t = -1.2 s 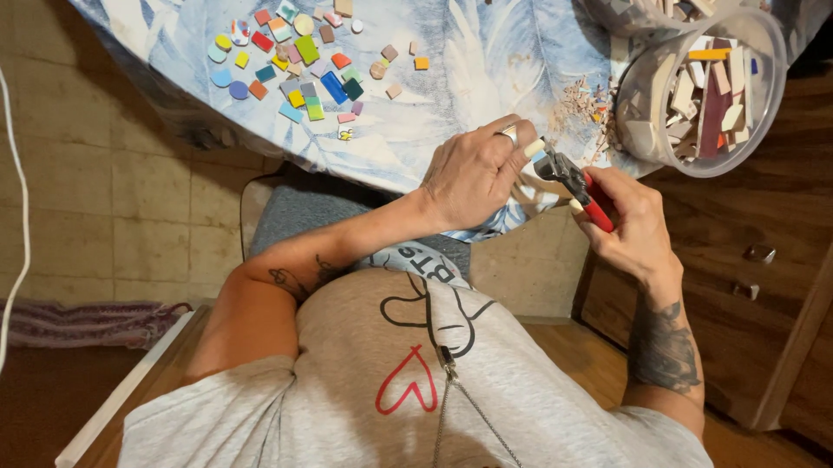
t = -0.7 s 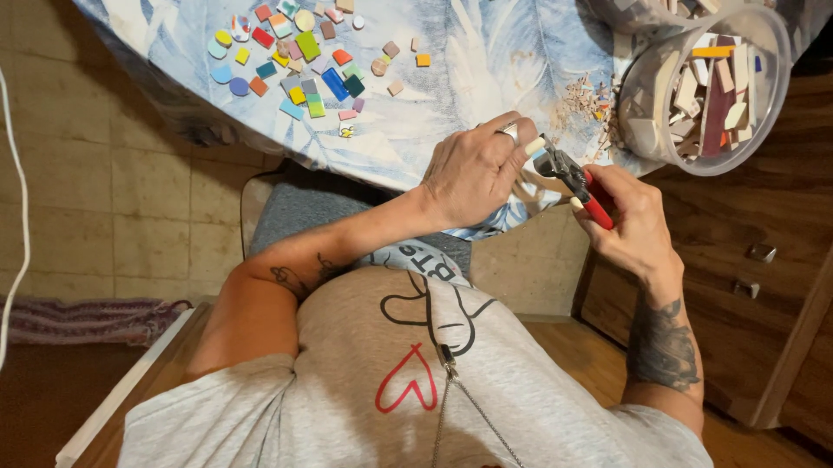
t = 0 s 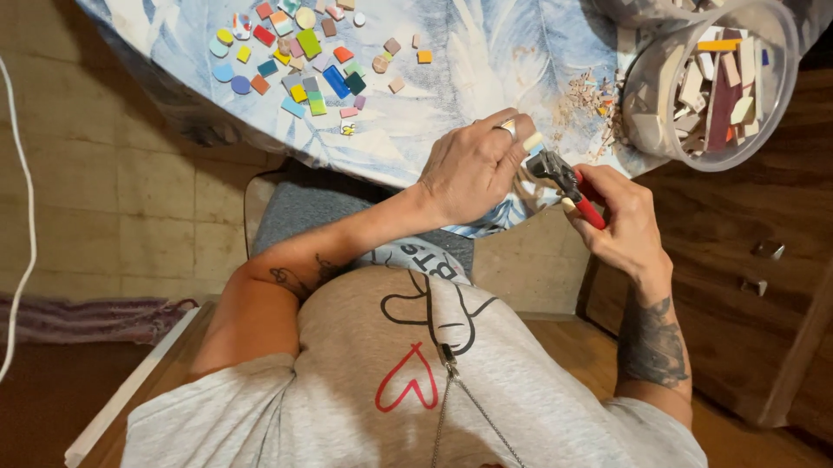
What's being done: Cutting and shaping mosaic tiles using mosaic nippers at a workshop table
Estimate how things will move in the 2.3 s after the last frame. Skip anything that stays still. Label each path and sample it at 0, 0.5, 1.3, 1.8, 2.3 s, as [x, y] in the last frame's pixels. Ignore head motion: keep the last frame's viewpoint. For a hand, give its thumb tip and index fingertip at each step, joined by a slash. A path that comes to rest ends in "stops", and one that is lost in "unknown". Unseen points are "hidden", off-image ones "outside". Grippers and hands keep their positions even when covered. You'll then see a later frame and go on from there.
red-handled mosaic nippers: [568, 182] [583, 171] [607, 147] [628, 132] [596, 146]
small light blue mosaic tile: [535, 149] [533, 143] hidden hidden [523, 121]
left hand: [527, 140]/[524, 149] [511, 152]/[528, 152] [502, 149]/[490, 150] [492, 139]/[480, 126] [525, 105]/[527, 107]
right hand: [576, 213]/[570, 171] [577, 203]/[582, 172] [553, 180]/[557, 163] [570, 161]/[572, 139] [561, 168]/[570, 143]

